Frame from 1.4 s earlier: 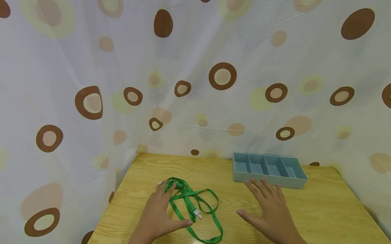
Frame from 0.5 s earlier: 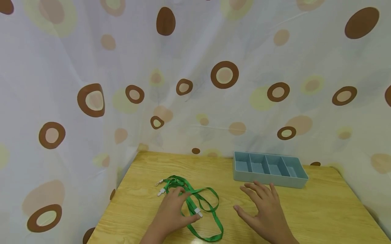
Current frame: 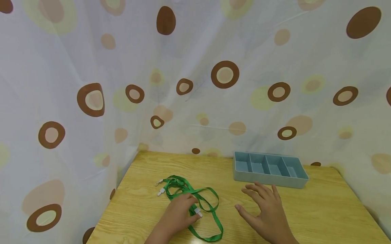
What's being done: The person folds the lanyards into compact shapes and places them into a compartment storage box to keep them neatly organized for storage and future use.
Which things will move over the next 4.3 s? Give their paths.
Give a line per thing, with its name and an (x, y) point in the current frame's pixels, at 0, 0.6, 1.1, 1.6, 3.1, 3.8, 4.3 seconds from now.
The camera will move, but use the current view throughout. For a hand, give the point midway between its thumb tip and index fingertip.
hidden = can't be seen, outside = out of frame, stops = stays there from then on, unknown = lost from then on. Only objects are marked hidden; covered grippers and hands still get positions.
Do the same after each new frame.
green lanyard with white clip: (185, 190) (188, 193) (189, 192) (189, 192) (193, 196) (204, 213) (207, 215)
left hand: (205, 207) (206, 210) (206, 213) (204, 212) (223, 213) (224, 210) (224, 208)
right hand: (241, 195) (242, 197) (244, 196) (245, 196) (226, 208) stops

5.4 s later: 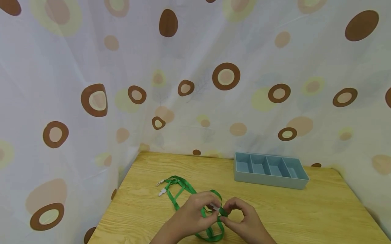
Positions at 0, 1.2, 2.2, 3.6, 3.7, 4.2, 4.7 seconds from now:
green lanyard with white clip: (209, 216) (218, 215) (220, 209) (222, 202) (221, 202) (220, 199) (222, 198)
left hand: (224, 207) (224, 206) (222, 200) (192, 175) (189, 173) (180, 170) (171, 166)
right hand: (225, 209) (225, 209) (231, 210) (259, 222) (261, 224) (269, 222) (282, 221)

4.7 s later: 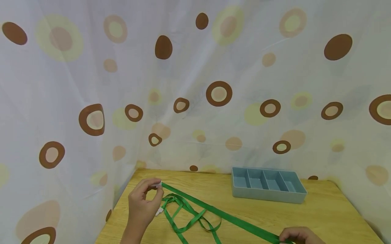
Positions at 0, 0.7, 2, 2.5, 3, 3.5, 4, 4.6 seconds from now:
green lanyard with white clip: (220, 213) (221, 208) (234, 200) (238, 202) (233, 219) (222, 225) (216, 219) (216, 218)
left hand: (167, 182) (161, 183) (170, 185) (173, 186) (187, 187) (202, 190) (216, 194) (221, 192)
right hand: (282, 236) (290, 228) (311, 207) (316, 202) (290, 201) (256, 197) (229, 201) (226, 201)

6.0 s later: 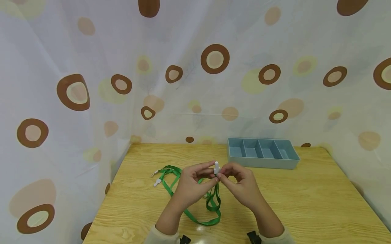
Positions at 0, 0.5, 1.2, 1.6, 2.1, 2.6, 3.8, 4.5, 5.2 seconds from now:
green lanyard with white clip: (214, 192) (213, 184) (212, 183) (209, 178) (206, 175) (209, 170) (211, 170) (213, 170) (217, 173)
left hand: (221, 169) (216, 164) (212, 159) (203, 154) (190, 149) (186, 150) (186, 151) (187, 152) (192, 155)
right hand: (222, 172) (224, 175) (215, 196) (217, 196) (226, 191) (239, 181) (244, 182) (245, 178) (250, 179)

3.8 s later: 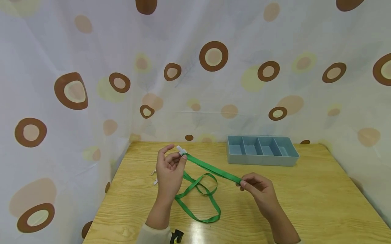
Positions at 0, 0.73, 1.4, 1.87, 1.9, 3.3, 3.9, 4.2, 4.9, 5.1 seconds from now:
green lanyard with white clip: (211, 168) (213, 168) (216, 171) (217, 174) (217, 174) (213, 175) (209, 176) (210, 174) (214, 173) (212, 172)
left hand: (185, 149) (187, 151) (191, 153) (193, 154) (193, 154) (187, 152) stops
right hand: (243, 180) (245, 176) (249, 177) (249, 176) (249, 176) (244, 190) (241, 192) (243, 189) (246, 187) (245, 186)

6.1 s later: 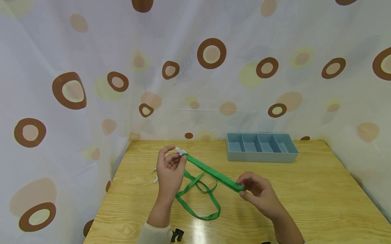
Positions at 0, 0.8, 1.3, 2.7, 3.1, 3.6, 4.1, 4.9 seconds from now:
green lanyard with white clip: (213, 173) (211, 175) (212, 177) (220, 184) (223, 184) stops
left hand: (186, 150) (186, 151) (187, 152) (212, 161) (219, 165) (223, 168) (224, 171) (225, 171)
right hand: (240, 186) (241, 190) (238, 194) (232, 180) (230, 178) stops

